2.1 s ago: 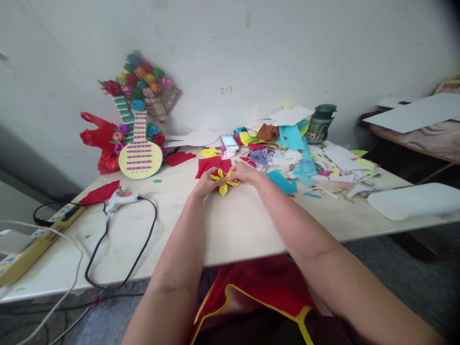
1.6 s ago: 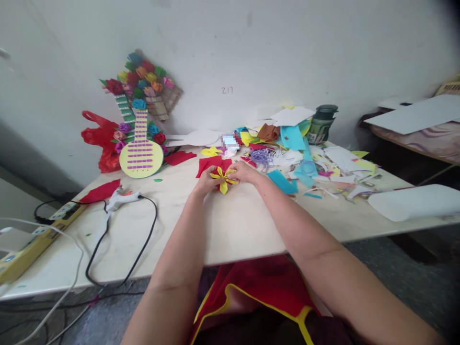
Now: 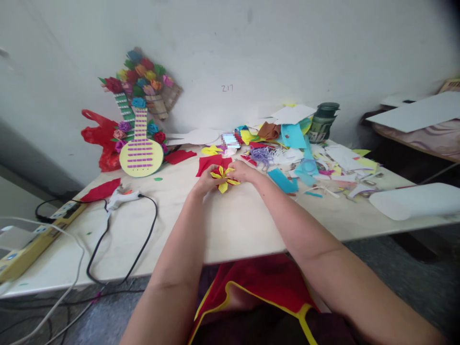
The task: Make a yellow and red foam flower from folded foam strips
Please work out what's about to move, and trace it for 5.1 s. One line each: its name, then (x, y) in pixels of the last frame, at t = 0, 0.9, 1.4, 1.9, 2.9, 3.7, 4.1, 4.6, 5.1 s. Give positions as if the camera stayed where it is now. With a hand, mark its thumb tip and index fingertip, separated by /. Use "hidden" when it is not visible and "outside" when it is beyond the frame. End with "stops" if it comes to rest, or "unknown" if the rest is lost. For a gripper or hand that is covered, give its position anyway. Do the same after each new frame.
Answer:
left hand: (228, 181)/(221, 171) (228, 181)/(222, 171) (223, 177)/(218, 170) (225, 177)/(221, 170) (225, 177)/(221, 171) (225, 177)/(221, 171) (226, 178)/(222, 172) (222, 174)/(219, 169) (222, 174)/(216, 165)

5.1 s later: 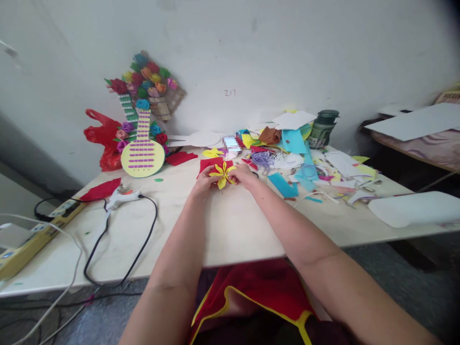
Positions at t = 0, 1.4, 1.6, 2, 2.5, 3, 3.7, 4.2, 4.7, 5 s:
thin wooden stick: hidden hidden (258, 179) (250, 159) (248, 169) (246, 171) (240, 157) (237, 162) stops

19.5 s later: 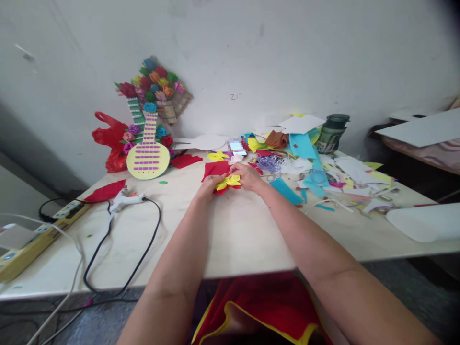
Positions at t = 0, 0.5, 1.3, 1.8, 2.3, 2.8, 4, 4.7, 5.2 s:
left hand: (227, 176)/(226, 181) (229, 178)/(225, 184) (232, 178)/(229, 181) (233, 178)/(229, 183) (224, 173)/(224, 175) (228, 182)/(226, 177) (229, 178)/(224, 170) (230, 179)/(226, 175) (229, 177)/(223, 172)

